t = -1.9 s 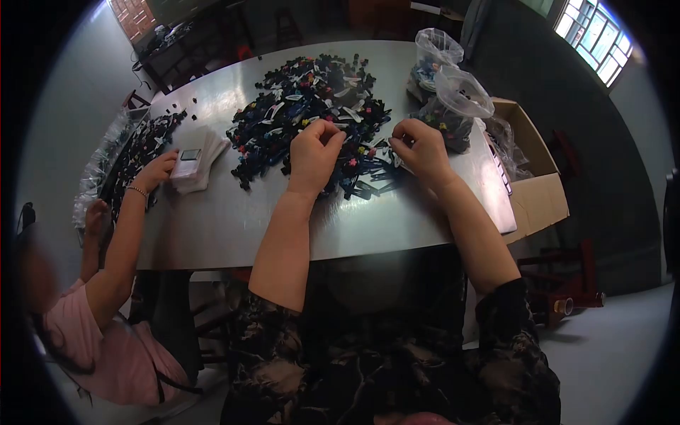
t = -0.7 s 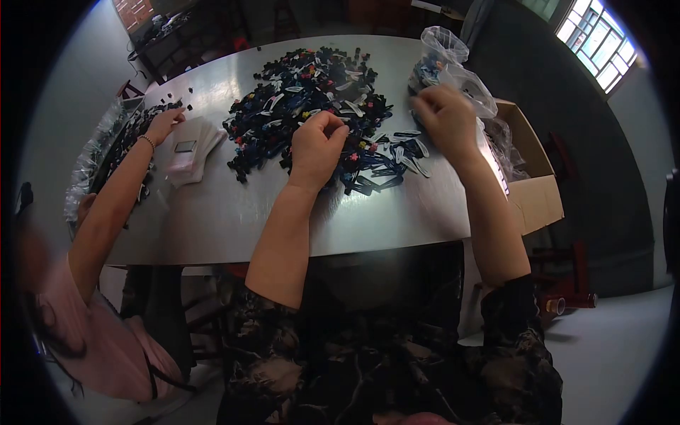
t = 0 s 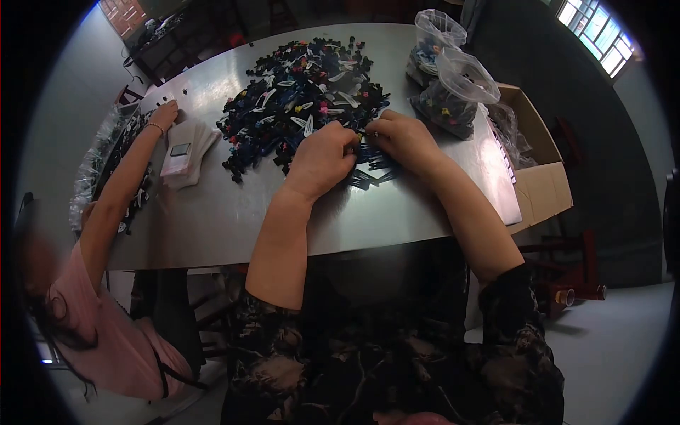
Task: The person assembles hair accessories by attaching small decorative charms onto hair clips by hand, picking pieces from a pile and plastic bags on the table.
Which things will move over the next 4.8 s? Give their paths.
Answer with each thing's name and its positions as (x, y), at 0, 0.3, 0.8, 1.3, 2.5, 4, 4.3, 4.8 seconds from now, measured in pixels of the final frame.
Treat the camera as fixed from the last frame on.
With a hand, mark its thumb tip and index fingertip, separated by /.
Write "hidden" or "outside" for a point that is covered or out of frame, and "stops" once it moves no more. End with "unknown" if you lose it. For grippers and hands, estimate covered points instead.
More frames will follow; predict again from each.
left hand: (350, 154)/(350, 146) (357, 156)/(356, 149) (360, 152)/(357, 147) (357, 146)/(354, 141) (344, 121)/(348, 110) (325, 181)/(327, 170) (334, 177)/(339, 172) (336, 174)/(340, 163)
right hand: (374, 138)/(372, 131) (377, 137)/(373, 130) (485, 64)/(490, 61) (476, 58)/(488, 63) (401, 129)/(397, 123) (413, 122)/(416, 112) (497, 64)/(499, 58) (470, 64)/(478, 64)

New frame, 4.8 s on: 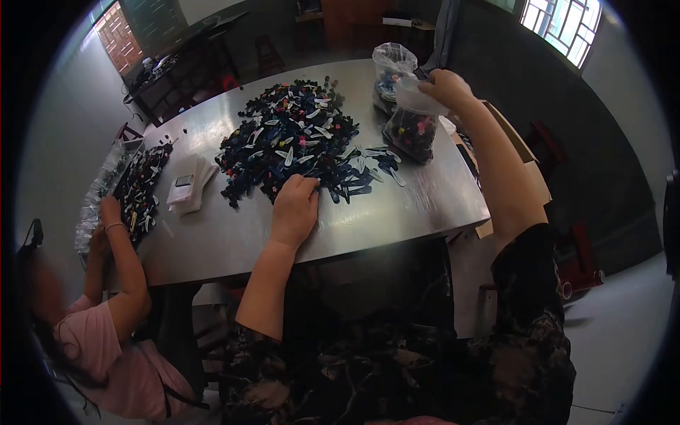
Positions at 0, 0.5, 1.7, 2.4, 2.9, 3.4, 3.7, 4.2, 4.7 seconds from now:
left hand: (314, 194)/(316, 184) (312, 192)/(314, 185) (313, 194)/(314, 185) (312, 193)/(315, 184) (284, 185)/(284, 175) (296, 197)/(293, 184) (318, 191)/(315, 184) (329, 190)/(327, 186) (344, 184)/(340, 177)
right hand: (422, 85)/(431, 84) (420, 70)/(423, 67) (423, 84)/(421, 82) (414, 67)/(419, 62) (329, 182)/(328, 176) (344, 177)/(339, 169) (349, 163)/(343, 154) (349, 168)/(349, 164) (349, 152)/(349, 155)

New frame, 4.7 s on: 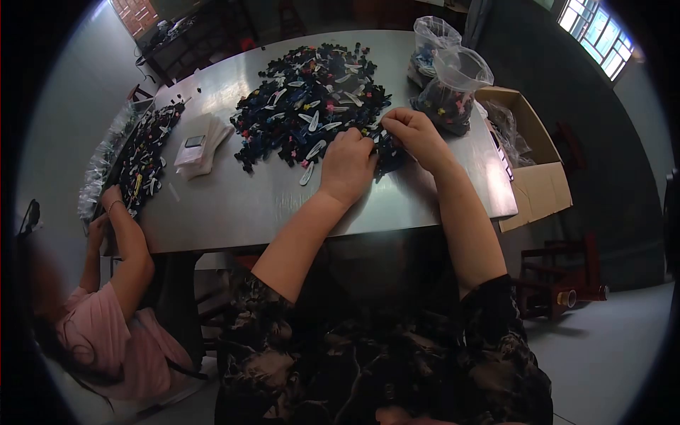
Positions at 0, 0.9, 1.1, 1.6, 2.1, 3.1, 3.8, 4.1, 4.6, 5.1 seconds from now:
left hand: (374, 157)/(370, 149) (372, 157)/(364, 152) (368, 153)/(364, 151) (345, 126)/(337, 133) (354, 147)/(358, 143) (364, 136)/(370, 145) (363, 135)/(364, 136) (360, 133)/(358, 126) (333, 161)/(329, 155) (354, 174)/(349, 168)
right hand: (382, 123)/(381, 126) (475, 50)/(480, 46) (472, 51)/(475, 43) (392, 124)/(393, 122) (393, 119)/(394, 115) (369, 142)/(364, 133) (468, 68)/(469, 57) (367, 153)/(362, 138) (387, 134)/(390, 128) (461, 81)/(468, 73)

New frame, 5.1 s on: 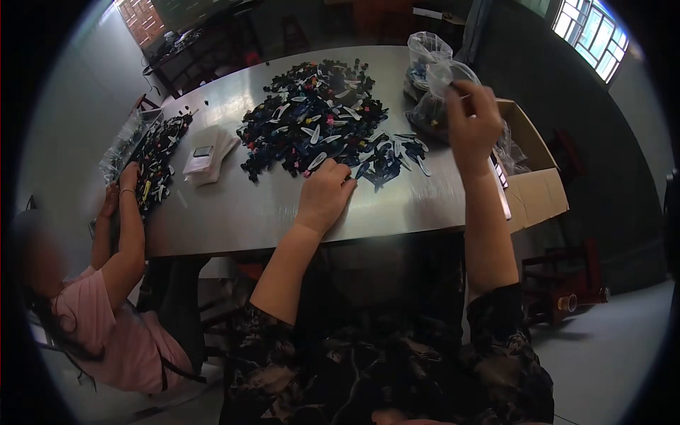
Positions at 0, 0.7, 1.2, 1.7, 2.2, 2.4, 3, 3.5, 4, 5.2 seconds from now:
small black clip with yellow charm: hidden hidden hidden hidden hidden hidden (367, 142) (379, 128) (432, 85) hidden
left hand: (353, 183)/(348, 177) (342, 170)/(337, 154) (340, 172)/(344, 150) (341, 177)/(339, 164) (367, 130)/(368, 123) (353, 137)/(359, 118) (349, 159)/(354, 145) (346, 158)/(349, 151) (356, 150)/(358, 150) (350, 138)/(348, 131)
right hand: (448, 93)/(454, 85) (346, 184)/(341, 169) (355, 178)/(355, 171) (380, 151)/(384, 143) (464, 84)/(471, 81) (464, 62)/(470, 59) (373, 136)/(375, 130) (379, 130)/(380, 124) (431, 91)/(433, 83) (386, 121)/(387, 117)

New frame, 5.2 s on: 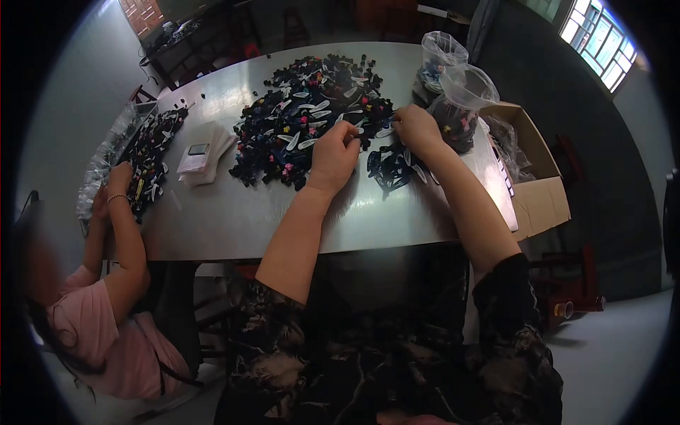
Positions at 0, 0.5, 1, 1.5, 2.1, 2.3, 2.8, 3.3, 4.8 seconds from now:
left hand: (358, 141)/(356, 133) (349, 136)/(348, 130) (346, 135)/(341, 130) (340, 140)/(339, 135) (347, 134)/(354, 131) (346, 131)/(351, 129) (349, 133)/(351, 130) (350, 131)/(352, 129) (346, 128)/(347, 126)
right hand: (395, 123)/(396, 119) (434, 81)/(437, 72) (475, 73)/(473, 65) (366, 145)/(363, 139) (382, 132)/(381, 131) (384, 146)/(386, 142) (384, 139)/(384, 134) (474, 79)/(478, 78) (377, 308)/(379, 301)

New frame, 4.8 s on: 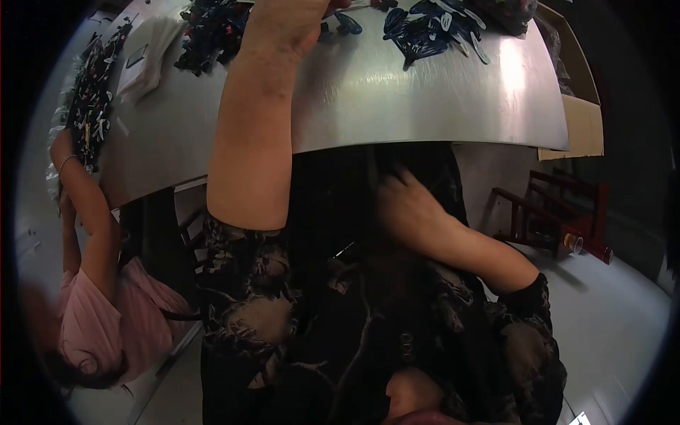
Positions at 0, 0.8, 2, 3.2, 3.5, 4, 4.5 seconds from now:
left hand: outside (340, 19)/(333, 17) (329, 30)/(315, 28) (278, 16)/(272, 18) (278, 14)/(273, 12) (303, 30)/(304, 20) (315, 33)/(312, 24)
right hand: (386, 215)/(388, 204) (366, 227)/(369, 216) unknown

